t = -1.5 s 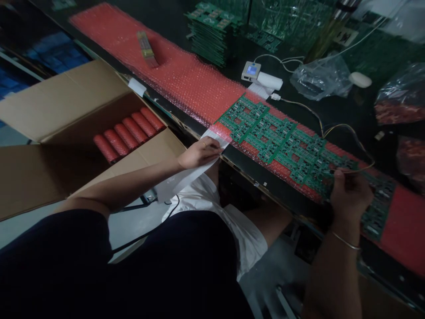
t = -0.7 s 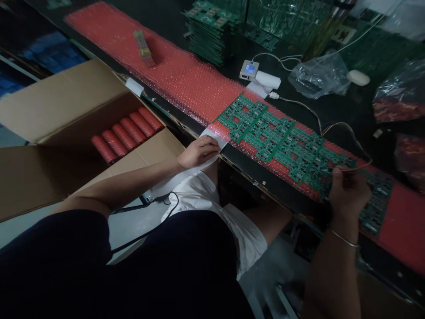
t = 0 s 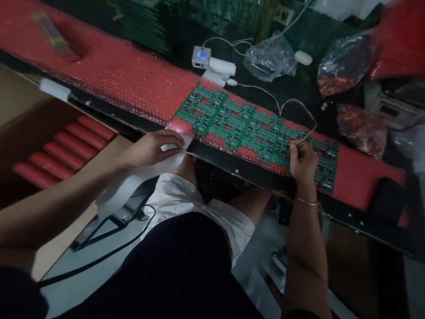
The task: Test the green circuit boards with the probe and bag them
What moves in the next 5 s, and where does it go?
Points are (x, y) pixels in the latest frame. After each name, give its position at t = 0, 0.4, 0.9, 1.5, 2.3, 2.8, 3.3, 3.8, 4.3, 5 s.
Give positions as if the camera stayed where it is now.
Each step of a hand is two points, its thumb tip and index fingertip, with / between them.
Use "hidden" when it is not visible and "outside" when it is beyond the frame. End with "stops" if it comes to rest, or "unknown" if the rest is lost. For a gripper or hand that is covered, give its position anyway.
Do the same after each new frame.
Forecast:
test probe with white cable: (297, 144) (297, 142) (296, 144) (297, 142) (312, 126) (284, 111) (281, 111) (280, 112) (280, 112) (283, 111)
long white label backing strip: (153, 168) (154, 153) (154, 153) (154, 153) (154, 153) (154, 153) (139, 176) (143, 179) (142, 178) (145, 176)
left hand: (182, 150)/(185, 150) (246, 137)/(242, 138) (282, 133)/(285, 137) (280, 136)/(281, 140) (272, 141)/(286, 141) (194, 132)/(199, 135) (167, 147)/(169, 144) (164, 147)/(171, 140) (159, 145)/(167, 141) (156, 138)/(157, 141)
right hand: (293, 145)/(290, 145) (291, 146)/(287, 147) (288, 149)/(286, 147) (290, 148)/(288, 147) (306, 124)/(303, 127) (279, 111)/(280, 114) (277, 114)/(278, 116) (278, 118)/(279, 119) (277, 118)/(280, 119) (281, 117)/(282, 118)

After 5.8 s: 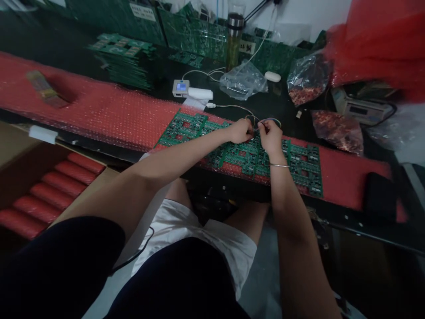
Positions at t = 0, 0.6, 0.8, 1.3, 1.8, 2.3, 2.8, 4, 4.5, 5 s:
test probe with white cable: (262, 121) (262, 120) (266, 118) (256, 150) (254, 149) (254, 150) (254, 150) (258, 150) stops
long white label backing strip: (143, 222) (143, 222) (143, 222) (143, 222) (101, 216) (117, 210) (128, 206) (141, 201) (140, 194) (144, 183)
left hand: (249, 137)/(250, 140) (247, 139)/(252, 143) (243, 141)/(253, 144) (198, 122)/(202, 124) (147, 181)/(150, 176) (149, 171)/(154, 167) (147, 173)/(154, 169) (148, 173)/(154, 170) (147, 170)/(150, 170) (141, 168)/(142, 169)
right hand: (259, 123)/(259, 125) (259, 121)/(259, 124) (260, 122)/(260, 127) (250, 151)/(251, 156) (249, 154)/(252, 156) (250, 156)/(254, 157) (250, 155)/(254, 157) (253, 154)/(257, 156) stops

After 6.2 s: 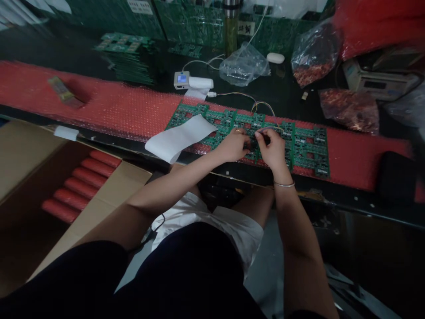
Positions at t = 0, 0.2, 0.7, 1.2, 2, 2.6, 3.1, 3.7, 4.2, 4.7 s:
test probe with white cable: (262, 129) (262, 129) (247, 128) (242, 125) (242, 128) (243, 128) (243, 128) (249, 125) stops
long white label backing strip: (179, 138) (179, 138) (179, 138) (183, 141) (159, 193) (164, 189) (172, 172) (166, 187) (166, 183) (166, 183)
left hand: (247, 151)/(249, 150) (247, 157)/(251, 153) (222, 156)/(222, 133) (150, 131)/(162, 137) (157, 166)/(155, 169) (157, 160)/(161, 157) (158, 165)/(163, 158) (156, 158)/(159, 160) (194, 136)/(197, 141) (236, 123)/(238, 129)
right hand: (256, 132)/(255, 136) (257, 132)/(256, 136) (244, 131)/(240, 132) (240, 131)/(237, 134) (239, 132)/(238, 132) (239, 133)/(239, 132) (239, 133)/(239, 132) (243, 130)/(244, 129) (243, 126)/(245, 128) (245, 124)/(244, 125)

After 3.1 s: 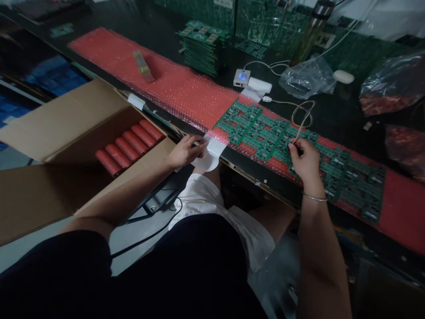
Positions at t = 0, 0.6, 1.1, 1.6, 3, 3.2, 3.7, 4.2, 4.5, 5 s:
test probe with white cable: (295, 141) (303, 140) (306, 139) (308, 139) (299, 110) (292, 110) (285, 112) stops
long white label backing strip: (208, 159) (200, 171) (202, 168) (202, 168) (202, 168) (187, 168) (191, 180) (192, 181) (195, 180) (196, 181)
left hand: (202, 150)/(208, 146) (204, 144)/(204, 146) (251, 136)/(250, 141) (284, 133)/(284, 139) (261, 140)/(272, 130) (224, 138)/(229, 136) (209, 150)/(210, 146) (206, 150)/(208, 144) (207, 149)/(211, 147) (203, 154)/(211, 147)
right hand: (290, 145)/(288, 143) (297, 143)/(295, 142) (299, 140)/(296, 141) (303, 138)/(298, 139) (295, 108)/(298, 110) (286, 112)/(287, 114) (282, 112)/(284, 118) stops

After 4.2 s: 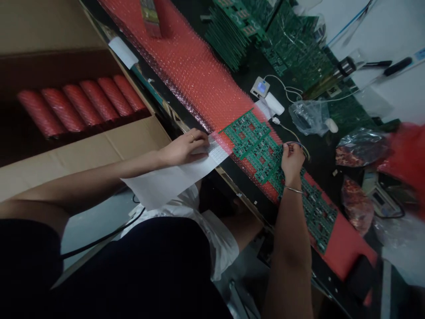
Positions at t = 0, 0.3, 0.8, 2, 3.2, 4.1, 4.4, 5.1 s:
test probe with white cable: (288, 144) (288, 144) (289, 144) (293, 145) (292, 144) (276, 163) stops
long white label backing strip: (174, 180) (178, 180) (179, 181) (170, 179) (187, 171) (156, 171) (170, 175) (189, 171)
left hand: (207, 154)/(210, 148) (209, 154)/(213, 153) (202, 158)/(213, 153) (210, 149)/(209, 151) (272, 156)/(274, 155) (216, 155)/(217, 153) (208, 161)/(210, 158) (206, 155)/(206, 157)
right hand: (287, 143)/(285, 147) (287, 144)/(285, 146) (287, 145)/(285, 147) (292, 145)/(288, 148) (292, 142)/(287, 146) (272, 164)/(268, 166) stops

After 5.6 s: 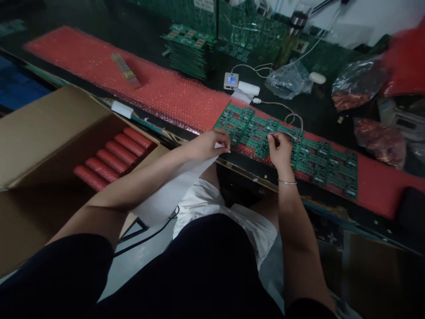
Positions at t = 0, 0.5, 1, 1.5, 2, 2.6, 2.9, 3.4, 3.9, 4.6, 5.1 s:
test probe with white cable: (273, 134) (275, 133) (276, 132) (270, 127) (259, 125) (258, 125) (257, 126) (258, 126) (259, 126) (258, 126) (266, 125)
long white label backing strip: (174, 189) (219, 174) (219, 174) (219, 174) (191, 178) (197, 178) (196, 182) (213, 169) (190, 186) (191, 186) (207, 164)
left hand: (231, 150)/(229, 153) (255, 148)/(255, 151) (256, 148)/(259, 147) (254, 156)/(260, 151) (211, 144)/(215, 138) (207, 153)/(210, 147) (209, 156)/(212, 152) (209, 156)/(213, 156) (207, 154)/(210, 156) (208, 151)/(210, 154) (251, 122)/(252, 125)
right hand: (268, 135)/(267, 140) (272, 133)/(269, 139) (273, 133)/(269, 138) (264, 129)/(262, 130) (255, 129)/(252, 130) (255, 129)/(253, 130) (254, 131)/(252, 131) (254, 131)/(254, 130) (254, 130)/(255, 129) (254, 130)/(255, 130) (261, 127)/(260, 128)

